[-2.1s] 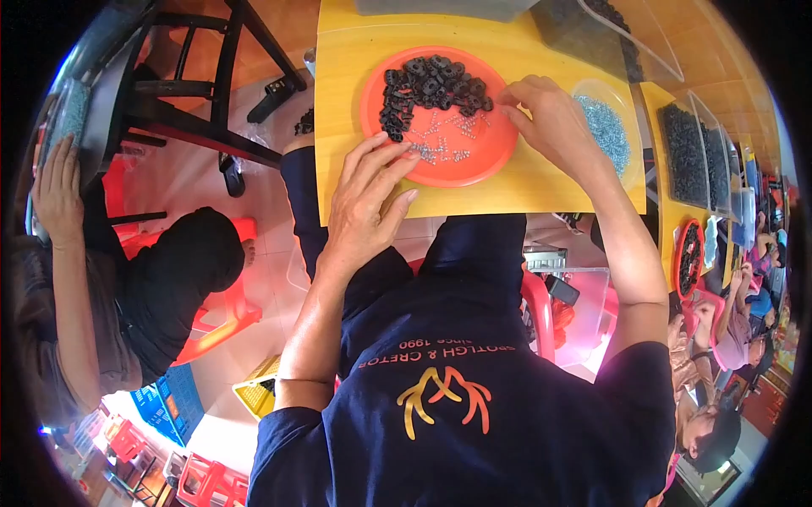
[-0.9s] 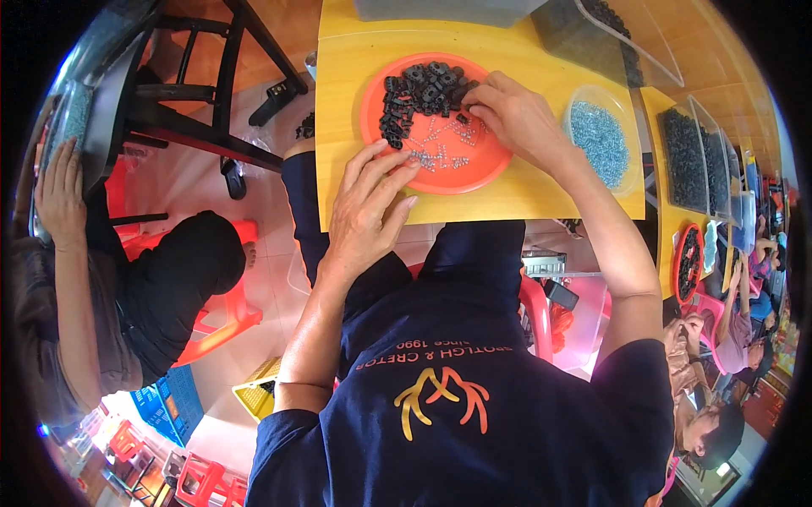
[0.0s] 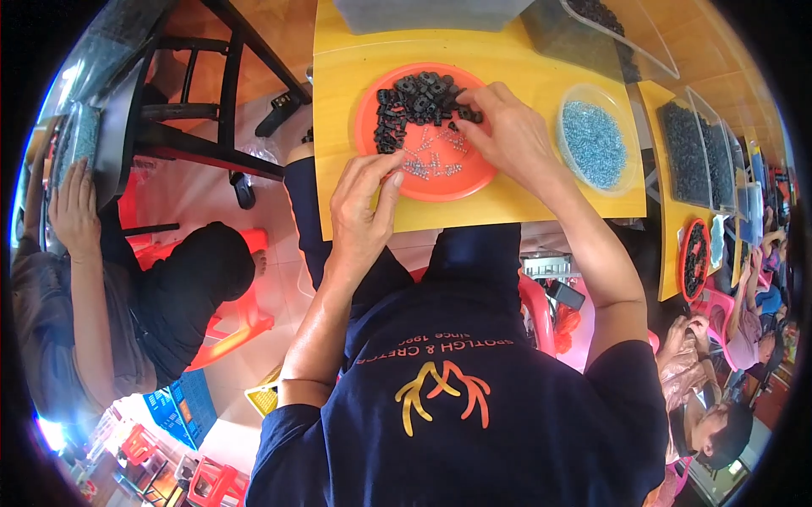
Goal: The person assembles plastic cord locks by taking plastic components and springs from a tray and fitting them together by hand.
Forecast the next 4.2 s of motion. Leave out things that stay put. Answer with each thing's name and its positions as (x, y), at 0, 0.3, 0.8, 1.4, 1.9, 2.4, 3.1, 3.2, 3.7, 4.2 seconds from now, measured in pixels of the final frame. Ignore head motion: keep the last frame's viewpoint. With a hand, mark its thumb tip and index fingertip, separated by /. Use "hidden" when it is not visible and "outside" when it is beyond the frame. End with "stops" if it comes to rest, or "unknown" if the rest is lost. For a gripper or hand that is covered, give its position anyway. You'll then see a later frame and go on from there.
black plastic cord lock body: hidden hidden hidden hidden (436, 150) (427, 200) (395, 173) (397, 167) (424, 157) (421, 143)
small metal spring: hidden hidden hidden hidden hidden hidden hidden (433, 124) (431, 145) hidden
left hand: (398, 175)/(401, 158) (392, 176)/(393, 158) (395, 177)/(396, 159) (397, 174)/(399, 154) (431, 164)/(430, 138) (425, 210)/(423, 193) (389, 183)/(389, 168) (387, 178)/(390, 162) (409, 165)/(413, 150) (416, 154)/(419, 138)
right hand: (463, 119)/(471, 111) (441, 124)/(457, 119) (436, 123)/(454, 109) (450, 116)/(459, 103) (448, 160)/(439, 150) (446, 201)/(446, 193) (448, 130)/(450, 121) (443, 129)/(444, 121) (443, 141)/(427, 135) (454, 130)/(446, 116)

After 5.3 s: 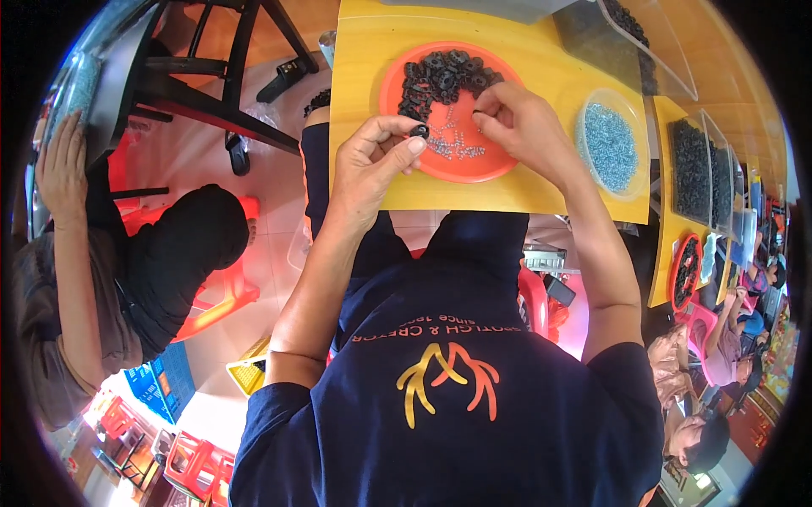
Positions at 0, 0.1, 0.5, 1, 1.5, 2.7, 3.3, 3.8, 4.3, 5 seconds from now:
black plastic cord lock body: (420, 132) (427, 133) (441, 140) (443, 148) (447, 155) (453, 156) (479, 79) hidden hidden hidden
small black plastic plunger: (477, 113) (461, 122) (451, 137) (453, 144) (455, 155) (466, 156) hidden hidden hidden hidden
left hand: (417, 143)/(417, 128) (428, 143)/(425, 129) (440, 149)/(437, 136) (444, 154)/(442, 142) (443, 160)/(443, 147) (457, 176)/(463, 141) (426, 151)/(419, 104) (403, 144)/(404, 113) (403, 147)/(404, 117) (409, 145)/(409, 117)
right hand: (481, 121)/(483, 109) (469, 122)/(467, 117) (460, 131)/(455, 133) (460, 140)/(455, 141) (459, 149)/(462, 153) (483, 143)/(440, 147) (490, 58)/(470, 61) outside (469, 93)/(447, 77) (465, 81)/(457, 71)

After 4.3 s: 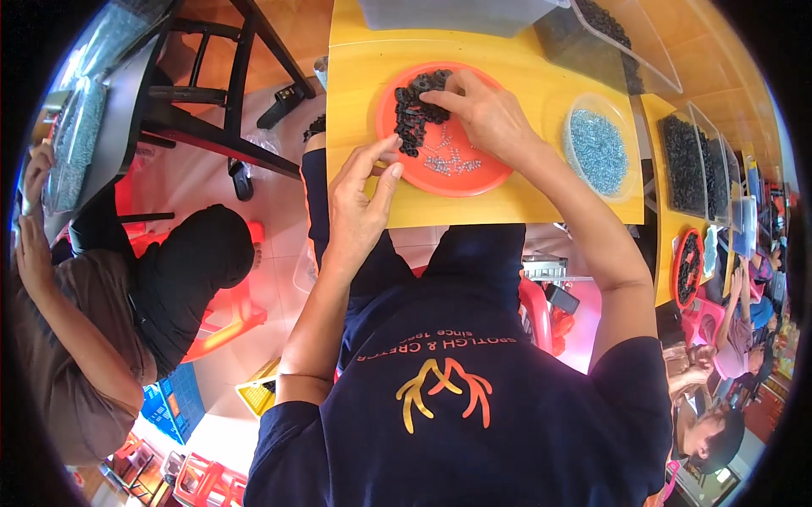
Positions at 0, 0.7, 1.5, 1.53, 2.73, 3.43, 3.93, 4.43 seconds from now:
black plastic cord lock body: hidden hidden (446, 106) (446, 114) (426, 184) (415, 177) (417, 169) (431, 187)
small metal spring: hidden hidden hidden hidden hidden hidden (440, 145) (438, 185)
left hand: (396, 166)/(395, 137) (402, 163)/(401, 136) (406, 160)/(407, 132) (408, 158)/(409, 131) (420, 197)/(417, 180) (408, 185)/(409, 172) (411, 179)/(413, 164) (427, 195)/(428, 181)
right hand: (457, 110)/(435, 96) (452, 98)/(444, 89) (450, 117)/(439, 99) (449, 124)/(437, 106) (465, 141)/(468, 137) (456, 129)/(444, 123) (453, 149)/(456, 143) (449, 189)/(447, 184)

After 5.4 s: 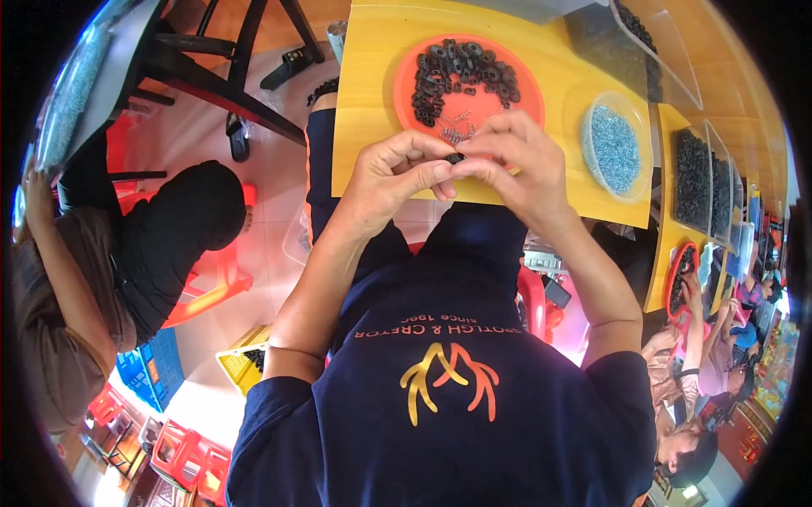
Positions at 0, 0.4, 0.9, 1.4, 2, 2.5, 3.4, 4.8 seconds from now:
black plastic cord lock body: (454, 158) (439, 140) (425, 138) (446, 143) (453, 160) (454, 172) (467, 156) hidden
small black plastic plunger: (469, 91) (469, 91) (459, 88) (459, 143) (461, 163) (462, 173) (480, 159) hidden
left hand: (447, 167)/(451, 156) (432, 146)/(436, 134) (416, 145)/(425, 132) (436, 148)/(443, 134) (446, 162)/(452, 153) (451, 173)/(454, 165) (469, 172)/(476, 140) (401, 144)/(402, 120)
right hand: (463, 166)/(465, 141) (476, 108)/(481, 102) (471, 100)/(472, 88) (473, 137)/(460, 137) (470, 161)/(470, 160) (463, 176)/(470, 187) (497, 148)/(455, 154) (460, 91)/(453, 74)

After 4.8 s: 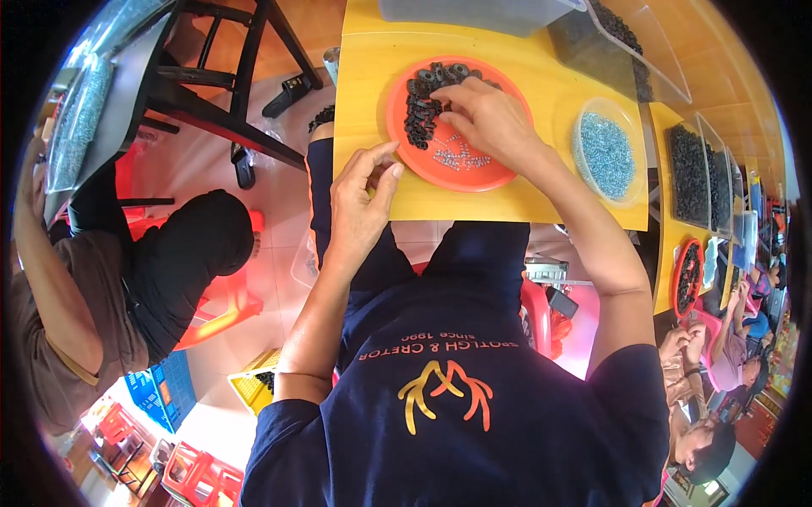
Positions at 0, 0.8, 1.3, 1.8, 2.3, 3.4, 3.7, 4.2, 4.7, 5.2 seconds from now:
black plastic cord lock body: hidden hidden (439, 146) (436, 190) (418, 169) (424, 162) (420, 159) (418, 160) (406, 155) (398, 153)
left hand: (397, 168)/(396, 145) (400, 165)/(397, 144) (431, 161)/(428, 134) (434, 199)/(429, 185) (415, 180)/(415, 162) (424, 172)/(419, 162) (418, 169)/(416, 157) (417, 168)/(414, 158) (404, 166)/(403, 154) (396, 161)/(394, 153)
right hand: (450, 113)/(443, 96) (434, 83)/(435, 67) (447, 155)/(436, 142) (477, 153)/(472, 140) (472, 130)/(470, 117) (457, 161)/(442, 128) (445, 107)/(444, 98) (421, 106)/(429, 97) (445, 93)/(447, 89) (436, 146)/(437, 136)

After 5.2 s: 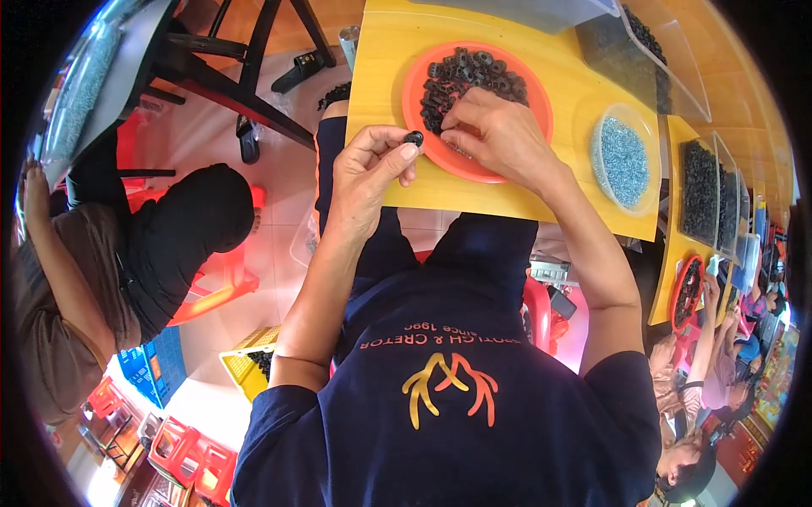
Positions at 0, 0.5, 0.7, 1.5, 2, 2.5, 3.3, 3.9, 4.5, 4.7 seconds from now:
black plastic cord lock body: (414, 138) (413, 138) (410, 139) (433, 149) (445, 154) (449, 151) (449, 139) (461, 160) (466, 191) (470, 184)
small black plastic plunger: hidden hidden hidden (446, 147) (458, 153) (463, 152) (462, 141) (471, 158) hidden hidden
left hand: (411, 146)/(409, 137) (411, 148)/(409, 138) (408, 146)/(405, 132) (426, 155)/(425, 145) (438, 160)/(441, 149) (443, 158)/(445, 144) (443, 147)/(441, 134) (452, 163)/(458, 151) (460, 194)/(466, 184) (468, 188)/(471, 180)
right hand: (453, 134)/(454, 124) (445, 141)/(445, 130) (441, 151)/(443, 138) (459, 141)/(446, 135) (468, 145)/(455, 138) (479, 146)/(456, 134) (474, 152)/(468, 128) (482, 161)/(473, 142) (478, 198)/(490, 206) (477, 190)/(493, 199)

